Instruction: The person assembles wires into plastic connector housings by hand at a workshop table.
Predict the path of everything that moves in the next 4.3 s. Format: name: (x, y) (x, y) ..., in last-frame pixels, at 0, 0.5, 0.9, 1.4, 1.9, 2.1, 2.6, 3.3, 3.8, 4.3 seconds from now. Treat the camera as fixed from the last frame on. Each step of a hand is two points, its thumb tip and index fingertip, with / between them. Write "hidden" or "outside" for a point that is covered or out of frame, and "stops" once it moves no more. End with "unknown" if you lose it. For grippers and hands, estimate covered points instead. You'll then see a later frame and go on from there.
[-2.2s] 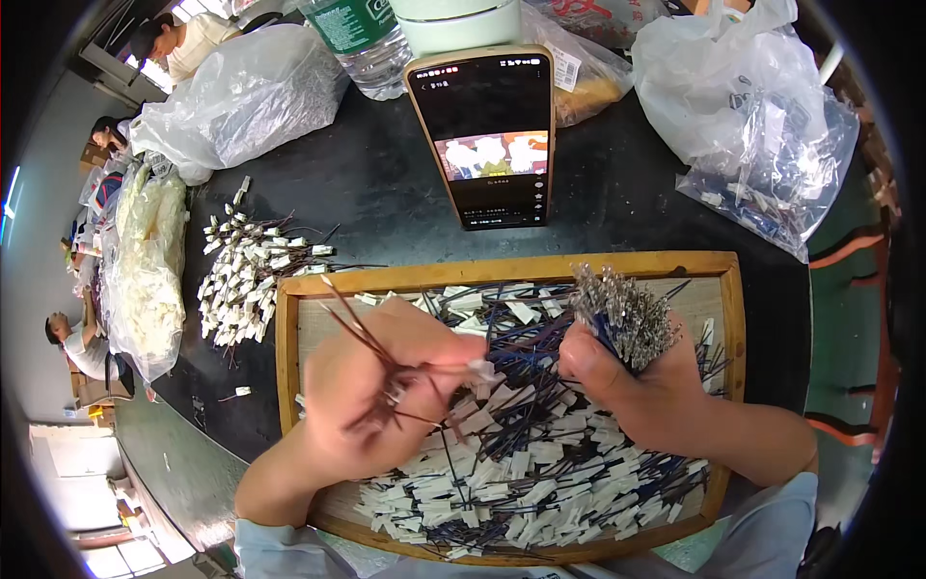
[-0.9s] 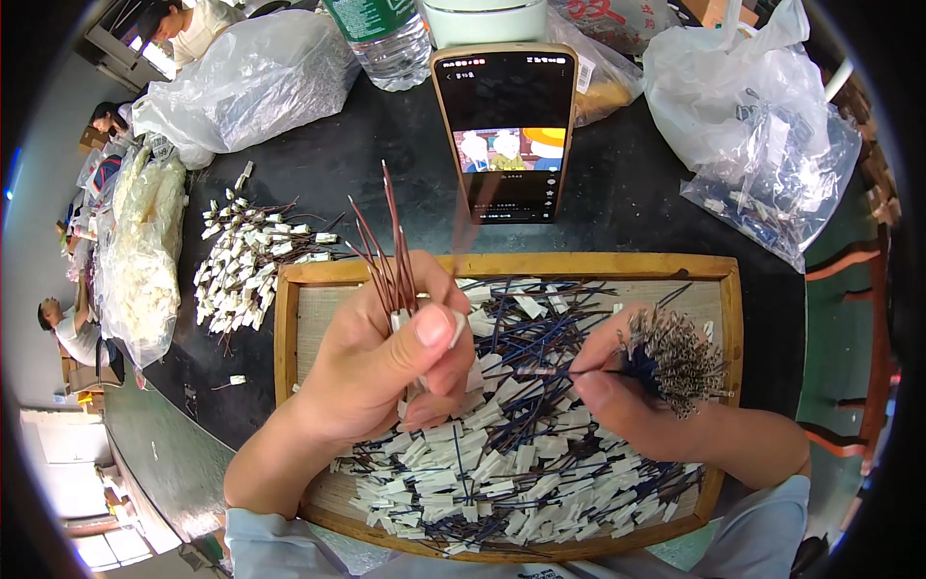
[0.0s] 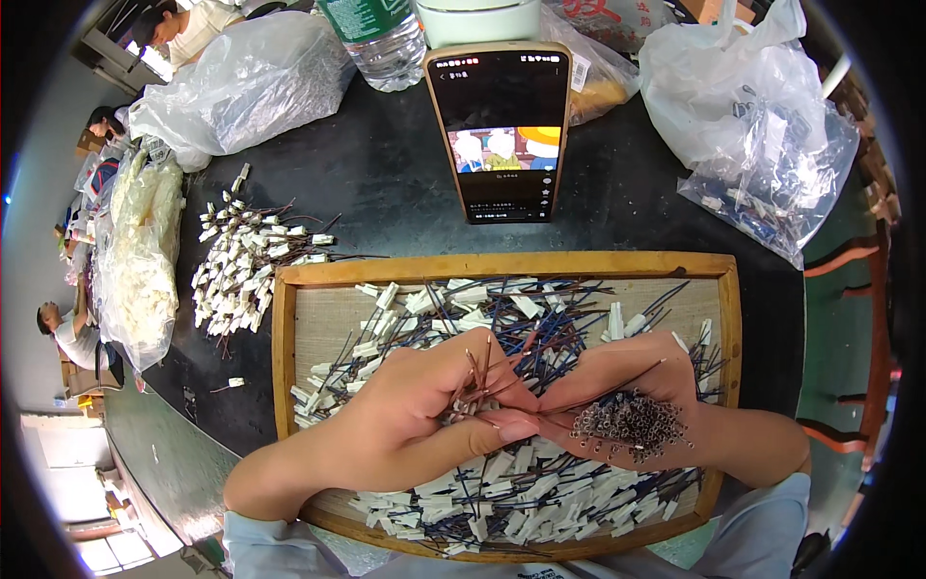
bundle of blue wires with metal terminals: (631, 423) (659, 349) (645, 345) (654, 346) (584, 419) (612, 367) (651, 367) (619, 366) (631, 363) (637, 369)
bunch of brown wires with white connectors: (466, 402) (391, 332) (385, 309) (389, 290) (380, 283) (381, 311) (427, 364) (458, 389) (454, 406) (441, 408)
left hand: (513, 433)/(505, 404) (447, 344)/(444, 337) (432, 311)/(432, 313) (428, 290)/(446, 302) (412, 272)/(432, 264) (424, 313)/(436, 300) (493, 369)/(521, 333) (525, 404)/(555, 347) (507, 393)/(511, 369) (479, 391)/(484, 367)
right hand: (560, 446)/(548, 406) (566, 366)/(597, 354) (559, 368)/(573, 351) (578, 349)/(577, 349) (531, 443)/(568, 422) (561, 383)/(578, 355) (564, 384)/(570, 359) (554, 393)/(556, 378) (561, 381)/(571, 364) (570, 381)/(586, 364)

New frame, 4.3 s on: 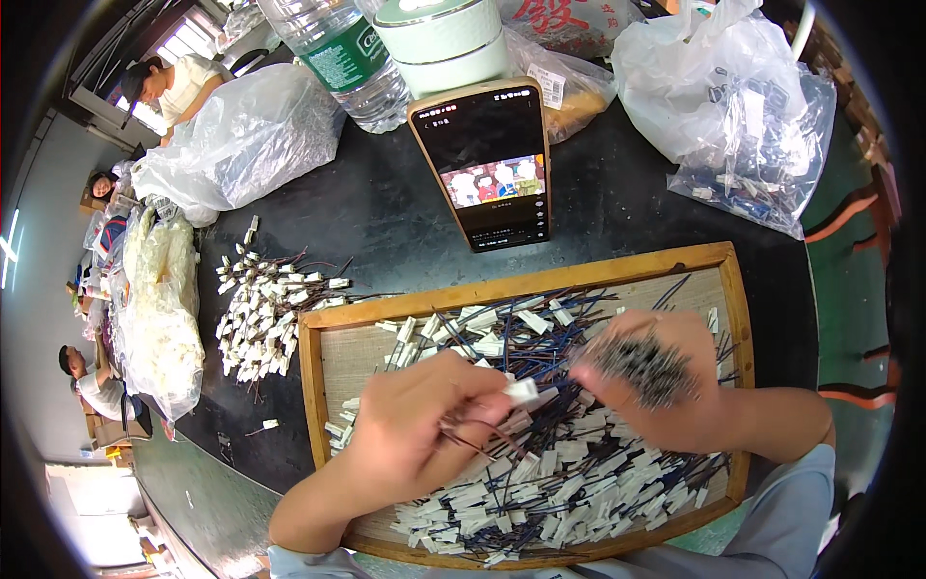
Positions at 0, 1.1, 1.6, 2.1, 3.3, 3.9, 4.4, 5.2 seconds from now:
bundle of blue wires with metal terminals: (642, 369) (639, 361) (632, 394) (625, 435) (640, 364) (620, 416) (598, 451) (635, 388)
bunch of brown wires with white connectors: (466, 427) (434, 342) (451, 378) (478, 420) (430, 333) (472, 379) (506, 399) (471, 395)
left hand: (499, 408)/(500, 385) (432, 326)/(471, 306) (482, 385)/(491, 347) (516, 436)/(512, 408) (428, 317)/(466, 336) (489, 389)/(493, 393) (517, 416)/(514, 368) (507, 411)/(510, 396)
right hand: (580, 389)/(594, 371) (569, 391)/(573, 370) (568, 415)/(570, 388) (578, 444)/(568, 410) (570, 391)/(575, 373) (573, 435)/(569, 396) (571, 470)/(557, 422) (588, 393)/(600, 375)

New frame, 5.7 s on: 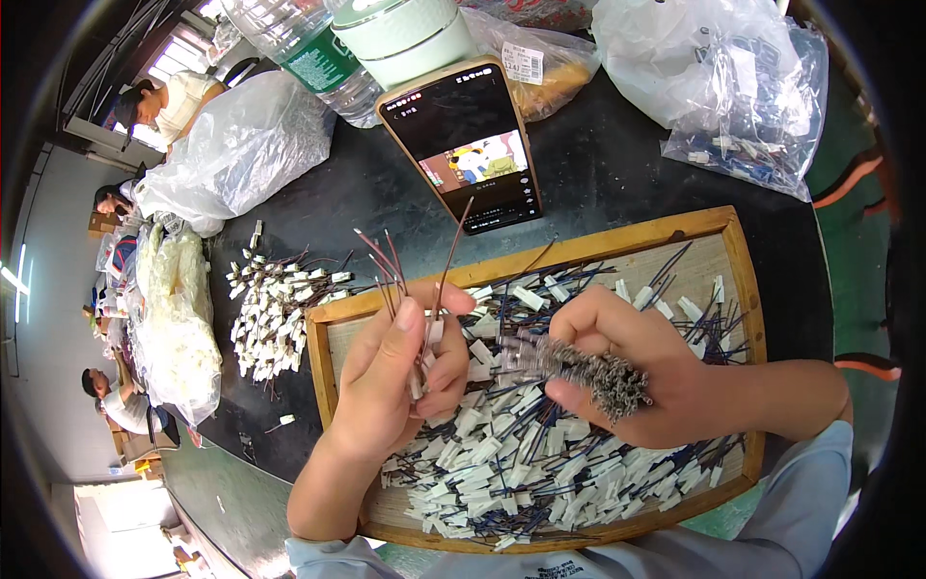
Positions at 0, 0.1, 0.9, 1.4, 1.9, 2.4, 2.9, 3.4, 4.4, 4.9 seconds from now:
bundle of blue wires with metal terminals: (593, 376) (596, 365) (620, 405) (624, 412) (600, 424) (641, 347) (634, 322) (644, 357) (622, 403) (611, 428)
bunch of brown wires with white connectors: (424, 330) (425, 331) (444, 402) (440, 410) (491, 422) (443, 355) (409, 318) (444, 336) (467, 371) (481, 421)
left hand: (403, 303)/(466, 300) (407, 302)/(468, 314) (483, 388)/(517, 343) (480, 387)/(514, 342) (521, 409)/(555, 352) (450, 351)/(483, 323) (390, 269)/(420, 277) (451, 336)/(477, 340) (492, 396)/(494, 358) (515, 413)/(492, 368)
right hand: (562, 404)/(557, 362) (574, 401)/(562, 355) (577, 417)/(572, 361) (581, 427)/(572, 369) (581, 426)/(563, 388) (570, 348)/(588, 326) (560, 350)/(565, 337) (565, 376)/(566, 365) (562, 407)/(561, 372) (585, 430)/(557, 387)

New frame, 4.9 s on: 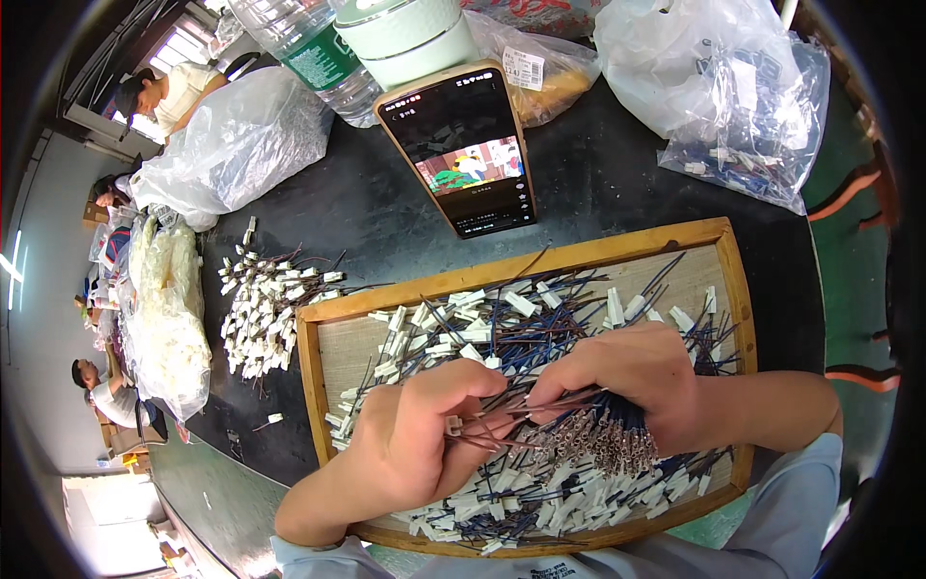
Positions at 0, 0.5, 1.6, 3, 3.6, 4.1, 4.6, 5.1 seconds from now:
bundle of blue wires with metal terminals: (600, 436) (591, 465) (637, 351) (649, 339) (639, 394) (619, 425) (608, 433) (597, 448)
bunch of brown wires with white connectors: (470, 426) (508, 432) (495, 398) (374, 312) (428, 338) (453, 360) (491, 408) (487, 417)
left hand: (505, 419)/(483, 373) (507, 418)/(493, 372) (457, 392)/(481, 358) (349, 275)/(380, 304) (435, 348)/(466, 350) (472, 382)/(473, 368) (522, 423)/(491, 389) (519, 431)/(502, 393)
right hand: (574, 437)/(547, 393) (574, 453)/(539, 404) (559, 379)/(564, 373) (570, 365)/(581, 340) (571, 418)/(548, 382) (566, 445)/(545, 398) (569, 447)/(543, 400) (589, 442)/(544, 409)

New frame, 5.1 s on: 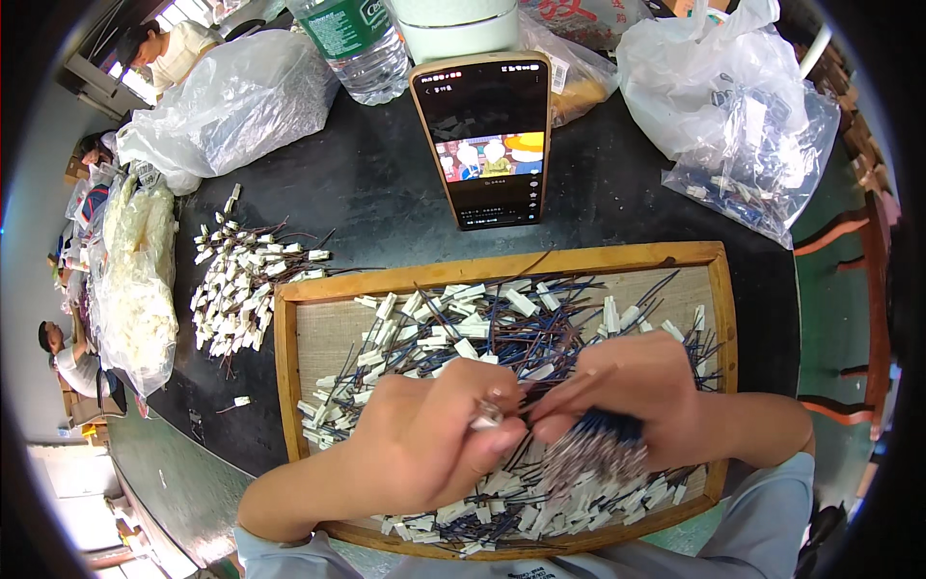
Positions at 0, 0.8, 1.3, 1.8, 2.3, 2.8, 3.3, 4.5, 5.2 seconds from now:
bundle of blue wires with metal terminals: (596, 452) (603, 379) (643, 377) (623, 387) (652, 342) (664, 356) (623, 351) (597, 385) (649, 359)
bunch of brown wires with white connectors: (489, 415) (440, 331) (474, 384) (505, 416) (478, 374) (365, 258) (403, 298) (497, 426) (471, 378)
left hand: (520, 431)/(507, 392) (472, 346)/(486, 293) (492, 403)/(519, 325) (491, 417)/(535, 348) (462, 369)/(489, 310) (371, 260)/(389, 297) (398, 278)/(438, 258) (499, 414)/(518, 391) (474, 362)/(490, 337)
right hand: (583, 446)/(548, 411) (555, 398)/(559, 371) (568, 407)/(563, 380) (554, 415)/(549, 379) (563, 366)/(576, 337) (563, 386)/(570, 353) (565, 382)/(564, 354) (551, 400)/(561, 379) (566, 364)/(583, 347)

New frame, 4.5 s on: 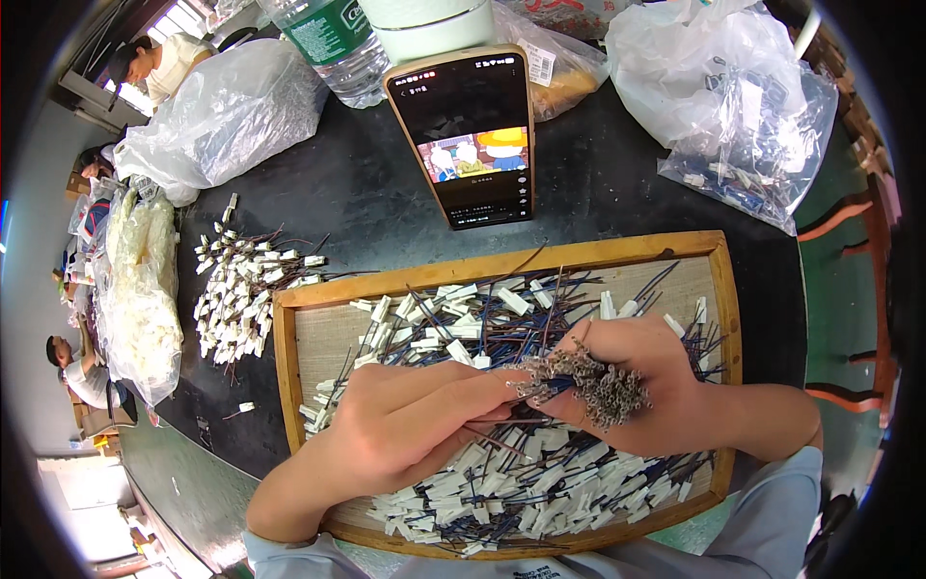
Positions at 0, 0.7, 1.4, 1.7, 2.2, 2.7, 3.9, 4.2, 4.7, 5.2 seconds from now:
bundle of blue wires with metal terminals: (590, 384) (644, 356) (602, 383) (620, 361) (599, 394) (649, 346) (612, 388) (628, 387) (613, 392) (597, 431)
bunch of brown wires with white connectors: (489, 427) (461, 380) (391, 308) (432, 336) (469, 392) (458, 362) (446, 361) (462, 389) (487, 394) (504, 405)
left hand: (492, 414)/(508, 392) (463, 363)/(478, 337) (407, 301)/(435, 284) (442, 349)/(473, 316) (482, 415)/(482, 378) (447, 363)/(471, 340) (413, 332)/(446, 343) (444, 368)/(461, 345) (472, 386)/(477, 355) (486, 393)/(490, 370)
right hand: (543, 399)/(553, 378) (557, 363)/(574, 345) (553, 394)/(561, 376) (554, 379)/(561, 368) (542, 407)/(545, 383) (559, 367)/(566, 342) (551, 410)/(546, 402) (549, 415)/(551, 387) (543, 425)/(542, 389) (542, 434)/(531, 407)

